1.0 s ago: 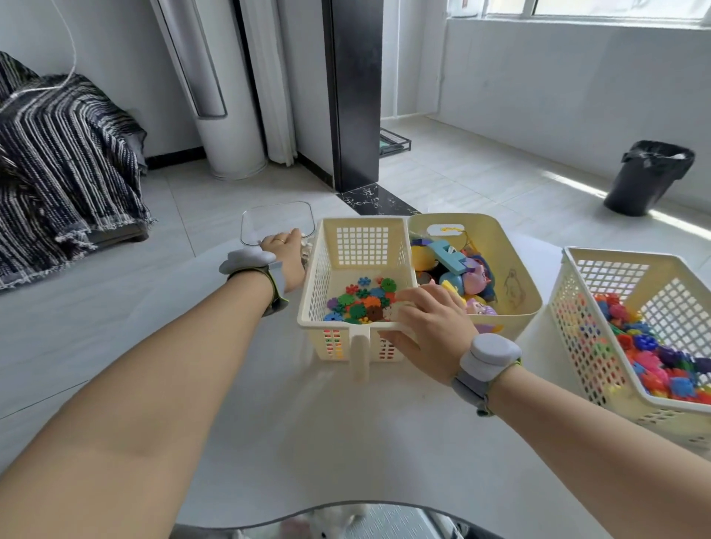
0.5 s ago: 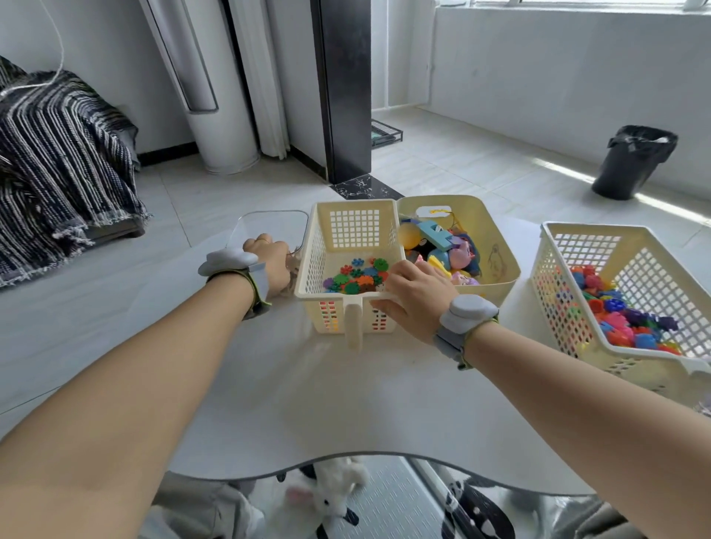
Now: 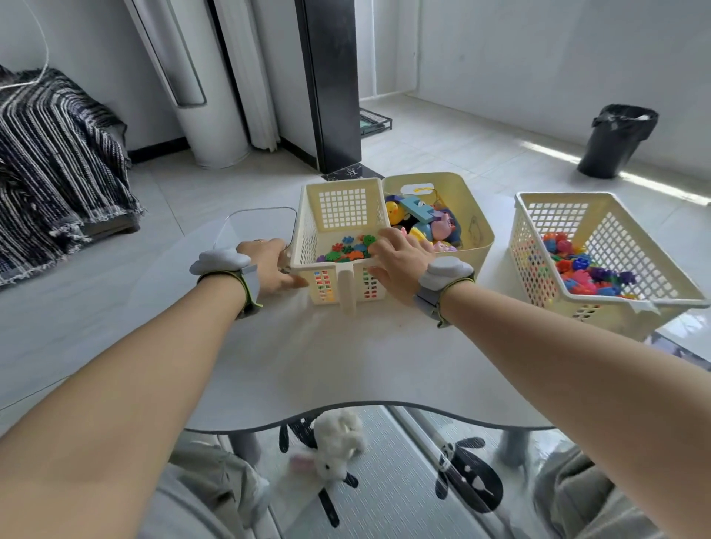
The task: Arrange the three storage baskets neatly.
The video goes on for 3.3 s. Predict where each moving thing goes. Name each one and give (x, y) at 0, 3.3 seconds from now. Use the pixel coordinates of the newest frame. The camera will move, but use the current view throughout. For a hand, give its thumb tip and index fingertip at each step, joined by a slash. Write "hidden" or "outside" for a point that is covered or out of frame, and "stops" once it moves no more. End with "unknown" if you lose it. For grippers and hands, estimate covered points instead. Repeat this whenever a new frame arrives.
cream lattice basket with flat gear pieces: (342, 239) (333, 228)
yellow bin with assorted toys: (438, 222) (417, 236)
cream lattice basket with chunky blocks: (592, 261) (520, 229)
left hand: (309, 277)/(282, 259) (341, 280)/(315, 228)
right hand: (369, 267)/(372, 249) (458, 227)/(473, 221)

